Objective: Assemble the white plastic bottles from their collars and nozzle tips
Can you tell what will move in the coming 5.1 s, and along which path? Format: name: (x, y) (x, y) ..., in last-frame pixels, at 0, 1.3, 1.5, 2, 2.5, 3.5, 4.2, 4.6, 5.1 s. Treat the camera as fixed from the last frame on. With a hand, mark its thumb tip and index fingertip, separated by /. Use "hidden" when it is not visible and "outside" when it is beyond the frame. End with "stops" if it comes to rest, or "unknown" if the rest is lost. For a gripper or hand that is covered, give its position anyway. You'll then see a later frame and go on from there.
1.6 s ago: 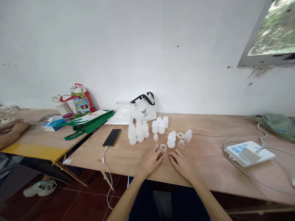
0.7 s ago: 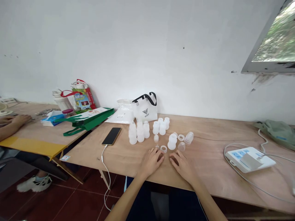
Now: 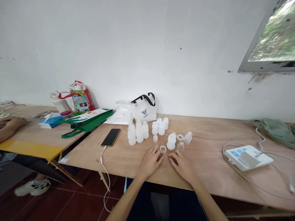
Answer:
white plastic collar ring: (163, 149) (163, 149) (163, 149) (166, 157) (169, 151) (167, 155) stops
clear nozzle tip: (156, 148) (156, 148) (156, 148) (158, 150) (163, 154) (166, 157) stops
left hand: (163, 157)/(163, 156) (157, 154)/(159, 148) (157, 154)/(159, 150) (158, 152)/(159, 153) (160, 152)/(162, 154) (165, 154)/(164, 155) (166, 156)/(162, 162) stops
right hand: (171, 158)/(169, 158) (170, 158)/(168, 158) (168, 160)/(164, 151) (167, 159)/(167, 160) (172, 151)/(169, 148) (167, 155)/(165, 152) (168, 155)/(167, 156) (167, 155)/(168, 158) (169, 154)/(169, 155)

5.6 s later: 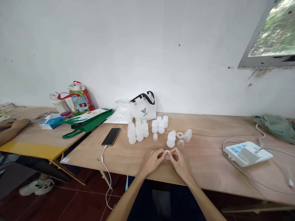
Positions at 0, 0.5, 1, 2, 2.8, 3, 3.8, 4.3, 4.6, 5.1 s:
white plastic collar ring: (167, 155) (167, 155) (166, 156) (167, 151) (166, 154) (167, 153) (166, 154) (162, 149) (162, 147) (160, 144)
clear nozzle tip: (167, 156) (167, 157) (166, 157) (167, 153) (166, 155) (167, 155) (166, 155) (162, 149) (161, 148) (159, 145)
left hand: (166, 153)/(163, 160) (166, 154)/(162, 161) (166, 155)/(162, 161) (167, 152)/(167, 154) (166, 152)/(168, 154) (167, 152)/(168, 152) (166, 153)/(167, 154) (162, 148)/(163, 146) (160, 146)/(162, 144) (160, 147)/(157, 138)
right hand: (168, 152)/(170, 157) (167, 153)/(170, 158) (167, 154)/(170, 159) (170, 152)/(169, 151) (167, 153)/(170, 160) (168, 152)/(171, 158) (167, 153)/(171, 161) (170, 151)/(170, 150) (173, 150)/(175, 142) (169, 142)/(173, 136)

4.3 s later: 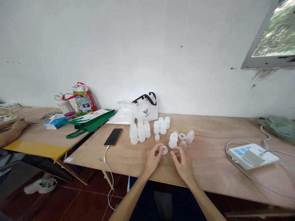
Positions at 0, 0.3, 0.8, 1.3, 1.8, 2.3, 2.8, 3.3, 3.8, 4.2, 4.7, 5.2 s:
white plastic collar ring: (165, 150) (164, 148) (162, 145) (160, 143) (163, 145) (164, 147) (163, 148) (163, 149) (162, 150) (163, 151) (160, 153) (163, 151)
clear nozzle tip: (164, 150) (163, 149) (161, 146) (158, 143) (161, 143) (160, 145) (160, 147) (159, 147) (159, 148) (159, 149) (157, 152) (159, 149)
white plastic bottle: (173, 141) (173, 141) (173, 141) (172, 152) (172, 152) (174, 153) (173, 157) (173, 157) (174, 158) (175, 156) (172, 157) (174, 157)
left hand: (164, 148)/(165, 147) (162, 147)/(164, 145) (162, 148)/(159, 139) (160, 145)/(157, 139) (165, 148)/(163, 141) (166, 149)/(163, 146) (165, 153)/(162, 147) (164, 150)/(159, 150) (165, 154)/(160, 150) (166, 155)/(164, 147) (163, 149)/(162, 152) (165, 156)/(162, 139)
right hand: (172, 152)/(172, 151) (176, 151)/(178, 143) (172, 143)/(175, 137) (170, 157)/(173, 150) (172, 157)/(172, 148) (177, 157)/(174, 152) (172, 161)/(171, 151) (172, 159)/(170, 152) (171, 160)/(171, 151) (175, 155)/(171, 154) (172, 161)/(169, 158) (173, 159)/(173, 153)

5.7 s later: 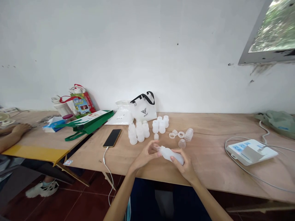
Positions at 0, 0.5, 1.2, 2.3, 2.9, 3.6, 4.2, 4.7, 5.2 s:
white plastic collar ring: (162, 150) (162, 151) (175, 140) (164, 150) (164, 150) (155, 145) (136, 137) stops
clear nozzle tip: (158, 149) (158, 150) (172, 138) (160, 148) (160, 147) (152, 143) (135, 134) stops
white plastic bottle: (173, 157) (173, 156) (181, 147) (175, 157) (177, 158) (163, 153) (140, 144) (142, 143) (139, 142)
clear dome cap: (182, 144) (182, 144) hidden (159, 148) (159, 147) (151, 142) (135, 133) stops
left hand: (162, 155)/(160, 144) (164, 155)/(163, 147) (163, 155)/(160, 141) (163, 150)/(162, 147) (164, 152)/(163, 144) (159, 149)/(153, 140) (140, 139)/(136, 131) (141, 139)/(139, 130) (138, 138)/(134, 129)
right hand: (172, 157)/(172, 153) (171, 157)/(171, 153) (177, 149)/(179, 141) (172, 160)/(170, 148) (171, 160)/(170, 148) (170, 152)/(167, 146) (174, 153)/(172, 149) stops

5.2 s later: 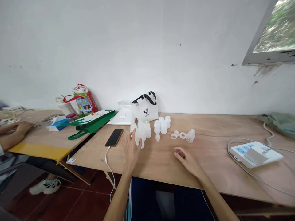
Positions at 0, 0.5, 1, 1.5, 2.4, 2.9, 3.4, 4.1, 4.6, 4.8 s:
left hand: (140, 138)/(136, 129) (155, 145)/(156, 141) (166, 157)/(167, 151) (166, 157)/(167, 151) (166, 157)/(166, 151) (166, 157)/(166, 151) (171, 152)/(175, 140) (173, 142)/(174, 139) (174, 140)/(174, 140) (176, 140)/(174, 139)

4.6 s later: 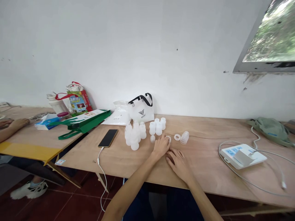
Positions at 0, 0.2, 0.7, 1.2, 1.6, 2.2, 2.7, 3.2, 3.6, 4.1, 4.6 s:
white plastic collar ring: (168, 139) (169, 140) (168, 143) (158, 155) stops
white plastic collar ring: hidden hidden (169, 138) (160, 149) stops
pair of white plastic bottles: (161, 126) (161, 126) (161, 126) (161, 126) (161, 126) (161, 126) (161, 127) (162, 128) (164, 136) (169, 152) (170, 150)
left hand: (169, 142)/(169, 141) (170, 142)/(169, 140) (168, 142)/(168, 140) (161, 155)/(160, 149) (159, 153)/(159, 152) (162, 157)/(160, 159) (163, 158)/(160, 159) (163, 158)/(162, 159) (163, 158)/(161, 159) (163, 158)/(161, 160) (165, 158)/(165, 159)
right hand: (168, 158)/(166, 154) (168, 158)/(166, 154) (168, 157)/(166, 154) (168, 158)/(166, 154) (169, 157)/(166, 151) (164, 131)/(160, 125) (165, 125)/(160, 123) (165, 127)/(162, 126) (164, 135)/(164, 132) (177, 149)/(175, 154) (177, 149)/(172, 150)

